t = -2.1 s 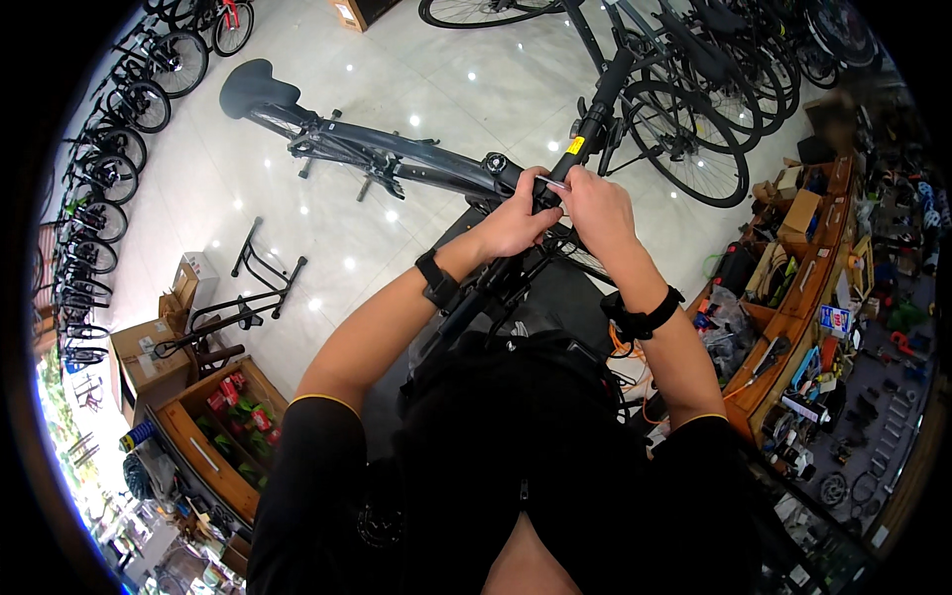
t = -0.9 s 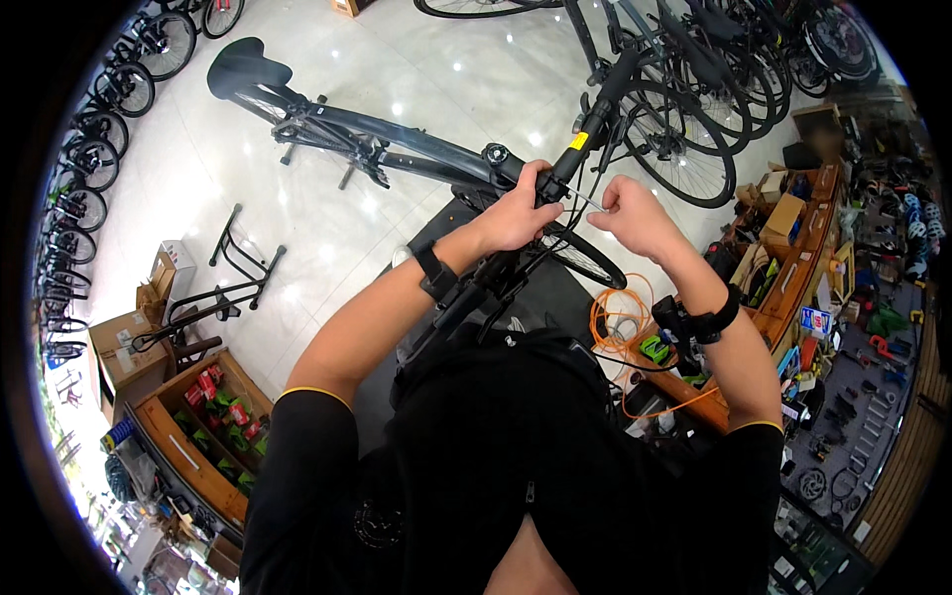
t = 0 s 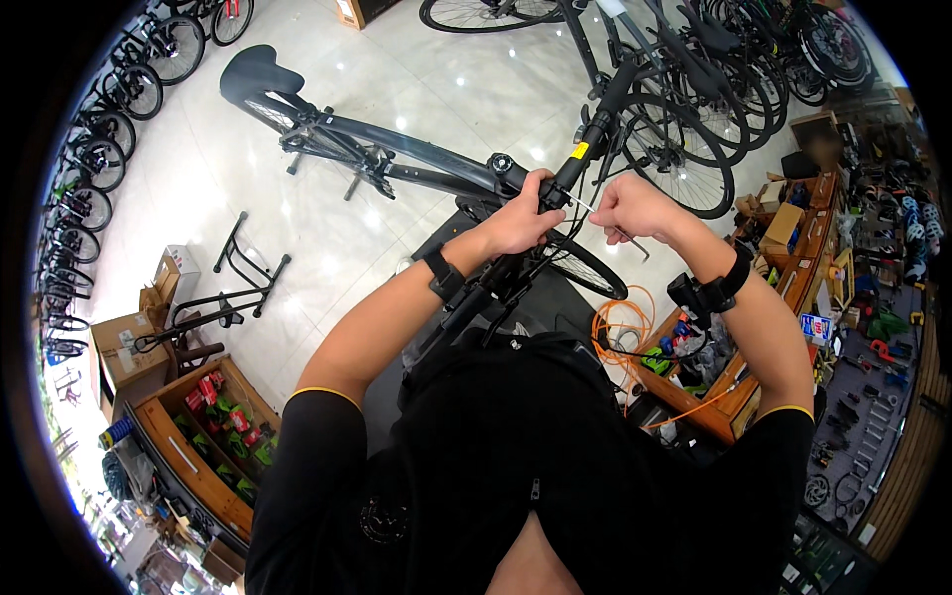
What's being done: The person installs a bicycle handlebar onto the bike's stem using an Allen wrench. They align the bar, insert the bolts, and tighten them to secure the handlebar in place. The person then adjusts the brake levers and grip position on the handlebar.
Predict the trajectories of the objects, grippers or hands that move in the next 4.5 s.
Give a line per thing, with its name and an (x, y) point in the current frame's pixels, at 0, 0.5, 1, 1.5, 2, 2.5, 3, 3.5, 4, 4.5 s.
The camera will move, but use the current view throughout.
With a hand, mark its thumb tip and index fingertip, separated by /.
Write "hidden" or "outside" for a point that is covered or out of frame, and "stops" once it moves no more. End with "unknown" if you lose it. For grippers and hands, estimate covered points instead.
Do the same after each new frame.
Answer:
silver Allen wrench: (607, 222) (608, 224) (607, 221) (606, 222) (587, 231) (582, 237) (578, 236) stops
left hand: (565, 216)/(551, 183) (564, 215)/(552, 182) (565, 216)/(553, 182) (564, 216)/(550, 182) (561, 217)/(551, 182) (559, 220)/(552, 181) (551, 227)/(545, 176) stops
right hand: (590, 218)/(605, 223) (587, 218)/(603, 223) (584, 218)/(603, 224) (584, 213)/(596, 222) (593, 237)/(599, 244) (577, 239)/(582, 245) (575, 239)/(585, 247) (566, 238)/(581, 246) stops

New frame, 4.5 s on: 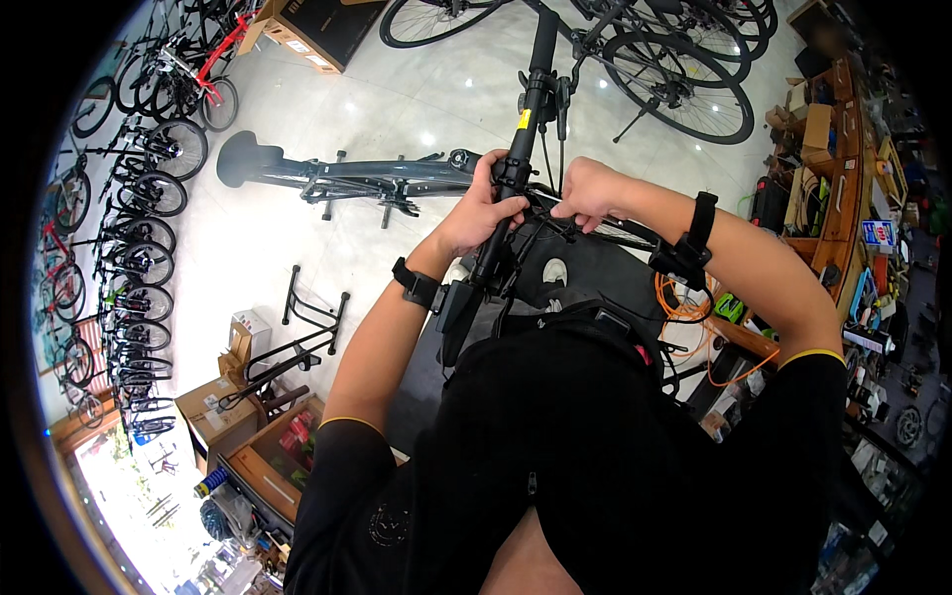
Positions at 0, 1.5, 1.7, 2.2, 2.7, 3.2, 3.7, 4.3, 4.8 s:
left hand: (526, 201)/(512, 157) (527, 201)/(512, 156) (529, 201)/(513, 156) (526, 200)/(513, 155) (524, 198)/(510, 156) (515, 210)/(494, 167) (512, 211)/(488, 165) (514, 206)/(485, 163) (513, 203)/(484, 155)
right hand: (551, 205)/(569, 213) (551, 202)/(574, 208) (551, 203)/(568, 213) (546, 200)/(569, 210) (547, 202)/(562, 208) (549, 205)/(561, 206) (536, 198)/(550, 205) (545, 195)/(563, 204) (547, 195)/(565, 200)

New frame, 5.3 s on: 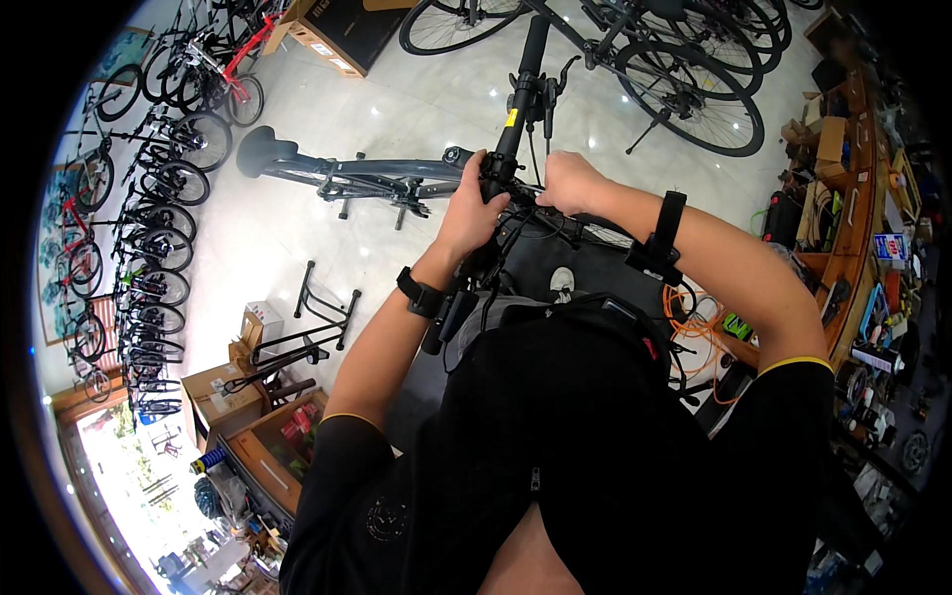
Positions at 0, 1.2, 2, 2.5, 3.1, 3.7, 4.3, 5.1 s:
silver Allen wrench: (543, 189) (550, 172) (572, 180) (580, 181) (561, 174) (570, 176) (566, 174) (562, 169)
left hand: (506, 198)/(481, 154) (507, 205)/(483, 160) (521, 251)/(504, 222) (569, 215)/(570, 212) (568, 173)/(580, 174) (576, 177)/(591, 165) (574, 173)/(591, 169) (572, 169)/(583, 166)
right hand: (540, 199)/(556, 197) (551, 179)/(564, 179) (549, 184)/(562, 185) (560, 179)/(571, 191) (538, 168)/(545, 176) (556, 173)/(562, 182) (543, 174)/(553, 179) (539, 168)/(548, 175)

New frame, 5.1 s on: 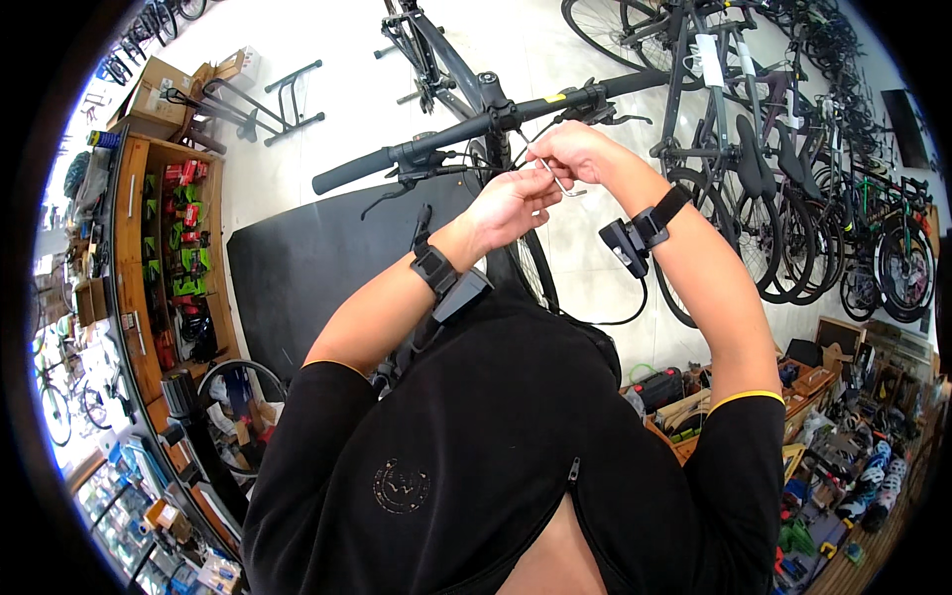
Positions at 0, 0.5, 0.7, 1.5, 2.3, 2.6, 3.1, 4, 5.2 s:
left hand: (550, 172)/(560, 179) (548, 169)/(562, 177) (548, 172)/(559, 180) (484, 130)/(471, 100) (493, 139)/(480, 119) (495, 139)/(483, 118) (504, 148)/(479, 123) stops
right hand: (530, 150)/(530, 161) (528, 147)/(530, 162) (528, 149)/(528, 164) (550, 178)/(554, 184) (548, 183)/(556, 185) (545, 180)/(554, 190) (544, 165)/(539, 188) (532, 175)/(542, 187) (528, 168)/(536, 184)

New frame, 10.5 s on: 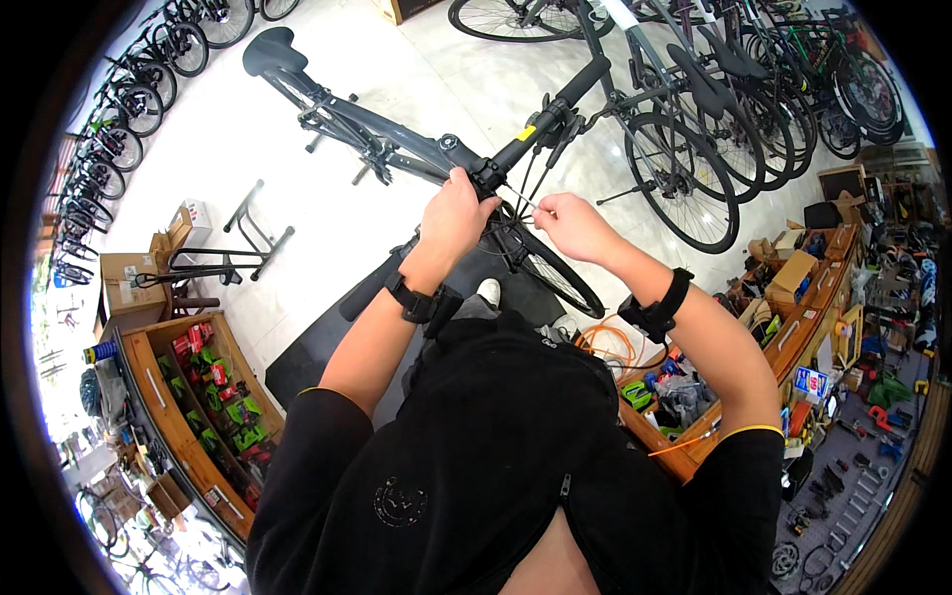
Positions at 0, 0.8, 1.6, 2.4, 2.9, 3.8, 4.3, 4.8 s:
silver Allen wrench: (537, 208) (536, 209) (535, 211) (534, 202) (534, 220) (526, 227) stops
right hand: (532, 211)/(539, 229) (544, 210)/(549, 219) (530, 217)/(542, 228) (546, 219)/(552, 219) (536, 226)/(553, 238) (513, 226)/(525, 246) stops

